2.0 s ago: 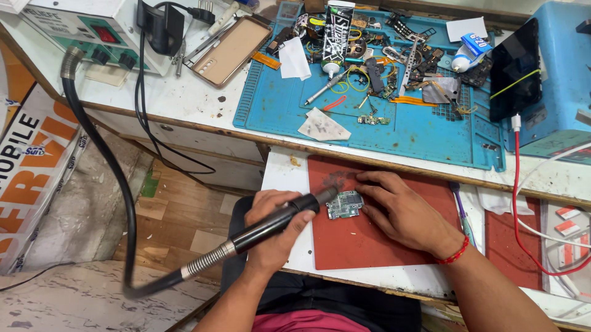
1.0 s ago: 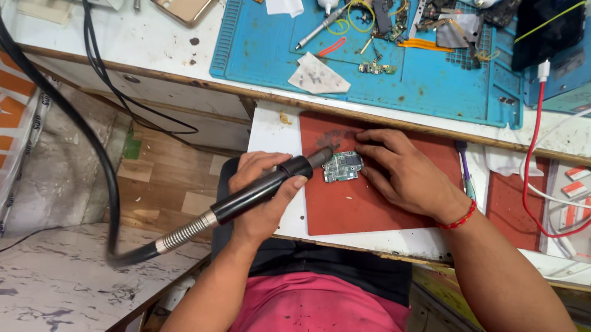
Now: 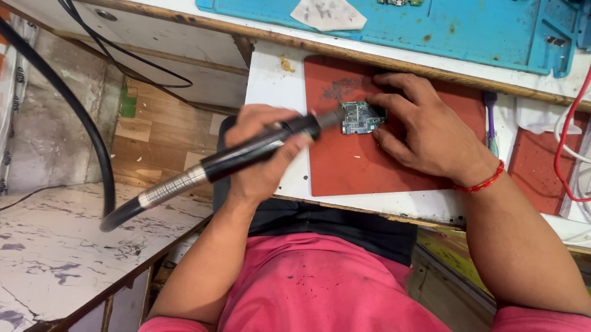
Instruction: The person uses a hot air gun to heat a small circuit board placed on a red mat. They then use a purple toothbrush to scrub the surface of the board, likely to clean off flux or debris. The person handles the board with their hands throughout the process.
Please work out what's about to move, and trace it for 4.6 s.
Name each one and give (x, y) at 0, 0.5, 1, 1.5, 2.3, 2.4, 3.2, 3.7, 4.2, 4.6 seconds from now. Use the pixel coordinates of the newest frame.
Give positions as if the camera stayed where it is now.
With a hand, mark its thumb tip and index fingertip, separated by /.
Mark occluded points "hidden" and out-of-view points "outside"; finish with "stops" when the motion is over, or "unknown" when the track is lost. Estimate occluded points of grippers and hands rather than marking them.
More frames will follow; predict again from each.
left hand: (310, 140)/(293, 118) (302, 127)/(285, 107) (310, 133)/(291, 113) (307, 130)/(289, 110) (320, 153)/(311, 126) (317, 142)/(303, 123) (315, 139)/(296, 116) (320, 143)/(304, 124) (323, 144)/(308, 121) (316, 140)/(300, 118)
right hand: (378, 135)/(371, 98) (380, 131)/(371, 96) (382, 134)/(372, 98) (384, 131)/(371, 95) (383, 132)/(368, 95) (384, 129)/(370, 92) (382, 135)/(364, 95) (379, 123)/(368, 90) stops

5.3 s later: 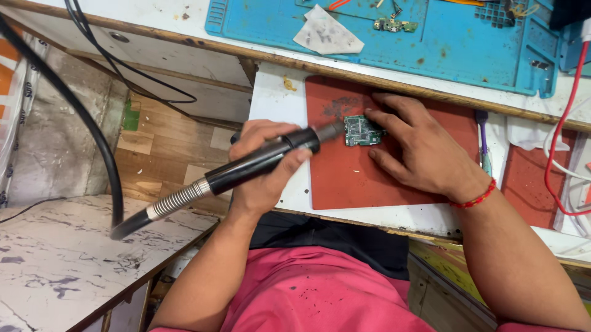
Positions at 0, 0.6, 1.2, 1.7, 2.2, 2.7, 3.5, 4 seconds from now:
black hot air gun: (260, 162) (272, 176) (259, 165) (261, 160) (266, 161) (265, 161) (274, 169) (271, 173)
small green circuit board: (365, 130) (363, 133) (363, 132) (363, 137) (355, 144) (354, 144) (359, 136) (365, 132)
left hand: (310, 153)/(294, 132) (326, 178)/(312, 150) (310, 150)/(293, 132) (309, 149)/(294, 130) (317, 151)/(298, 130) (318, 154)/(300, 130) (325, 173)/(317, 146) (323, 173)/(310, 146)
right hand: (374, 153)/(368, 110) (378, 153)/(367, 117) (379, 150)/(370, 112) (387, 142)/(377, 113) (378, 148)/(369, 120) (377, 150)/(369, 122) (371, 163)/(365, 121) (371, 152)/(371, 115)

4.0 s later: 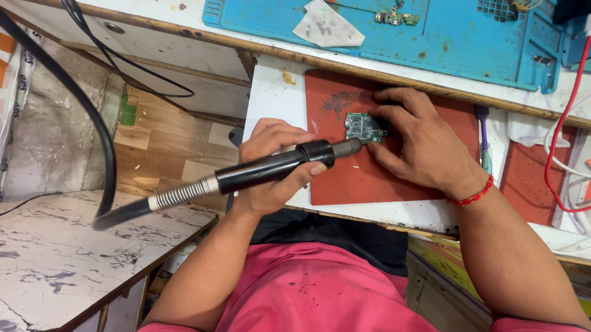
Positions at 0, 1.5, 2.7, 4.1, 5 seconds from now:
small green circuit board: (367, 127) (363, 136) (353, 132) (364, 127) (362, 134)
left hand: (324, 169)/(311, 141) (326, 174)/(314, 144) (327, 171)/(312, 141) (322, 157)/(305, 136) (329, 157)/(312, 135)
right hand: (373, 147)/(374, 109) (379, 155)/(368, 120) (378, 144)/(373, 118) (379, 142)/(366, 105) (386, 140)/(371, 110)

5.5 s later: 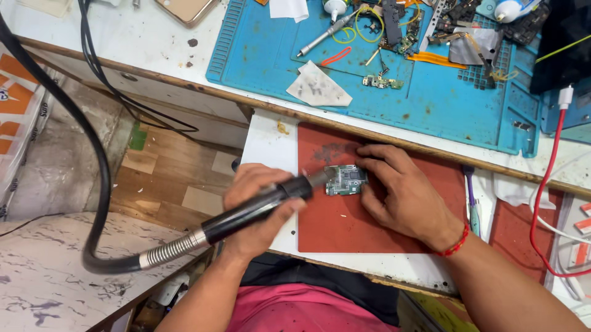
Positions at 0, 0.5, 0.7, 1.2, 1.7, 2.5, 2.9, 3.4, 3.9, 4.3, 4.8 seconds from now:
left hand: (305, 204)/(288, 180) (305, 198)/(286, 173) (314, 220)/(300, 186) (309, 211)/(296, 184) (310, 220)/(297, 191) (302, 204)/(285, 180) (304, 217)/(291, 191) (306, 217)/(291, 189) (307, 220)/(295, 190) (292, 193)/(277, 174) (292, 193)/(276, 174)
right hand: (365, 189)/(357, 160) (365, 191)/(359, 158) (368, 194)/(360, 159) (367, 197)/(359, 164) (366, 195)/(358, 161) (367, 195)/(360, 161) (364, 197)/(357, 163) (360, 193)/(355, 165) (355, 196)/(353, 169) (363, 192)/(359, 160) (362, 193)/(359, 160)

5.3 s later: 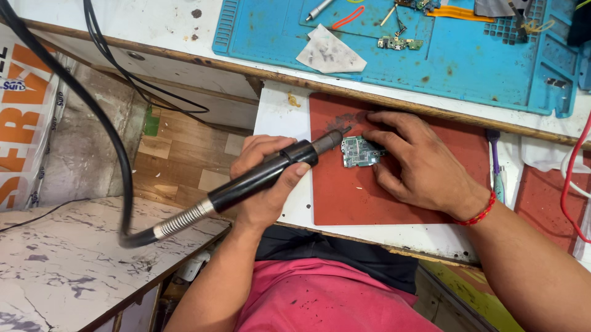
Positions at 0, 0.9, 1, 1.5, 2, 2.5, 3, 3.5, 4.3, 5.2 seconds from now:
black hot air gun: (260, 177) (270, 189) (263, 179) (260, 180) (257, 179) (254, 179) (257, 178) (314, 179) outside outside
small green circuit board: (363, 150) (354, 155) (353, 156) (348, 157) (354, 152) (366, 148) (369, 145) (378, 141) stops
purple toothbrush: (496, 166) (496, 166) (496, 166) (496, 166) (496, 166) (496, 166) (496, 166) (496, 166) (496, 166) (511, 164)
left hand: (309, 165)/(291, 144) (322, 190)/(310, 161) (314, 170)/(296, 147) (309, 170)/(291, 147) (309, 172)/(291, 148) (304, 171)/(288, 148) (309, 168)/(293, 146) (293, 194)/(299, 174) outside (373, 168)/(361, 132)
right hand: (379, 167)/(366, 133) (378, 161)/(366, 133) (375, 162)/(366, 134) (370, 168)/(364, 136) (376, 161)/(373, 134) (375, 169)/(371, 130) (375, 164)/(373, 124) (384, 172)/(372, 138) (386, 165)/(409, 116) (488, 177)/(519, 163)

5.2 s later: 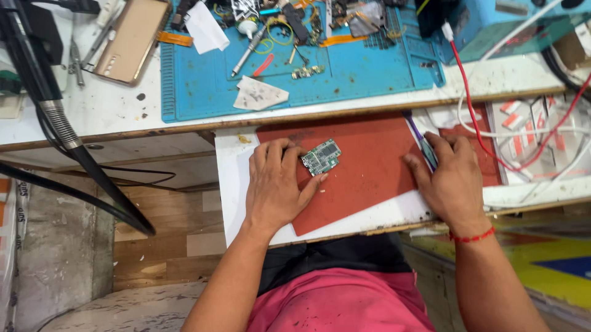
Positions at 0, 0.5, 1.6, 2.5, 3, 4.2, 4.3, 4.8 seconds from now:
small green circuit board: (321, 158) (317, 170) (317, 176) (315, 170) (313, 175) (317, 166) (319, 169) (317, 165)
purple toothbrush: (421, 140) (400, 163) (333, 181) (338, 161) (366, 165) (349, 180) (352, 174) (330, 185)
left hand: (322, 178)/(303, 153) (319, 193)/(299, 166) (318, 198)/(295, 171) (320, 196)/(299, 174) (317, 194)/(299, 178) (318, 184)/(294, 168) (319, 187)/(296, 168) (316, 187)/(293, 159)
right hand: (412, 155)/(428, 138) (404, 178)/(403, 164) (355, 204)/(337, 179) (363, 190)/(340, 164) (370, 195)/(356, 169) (369, 197)/(334, 172) (372, 191)/(338, 165) (360, 202)/(330, 170)

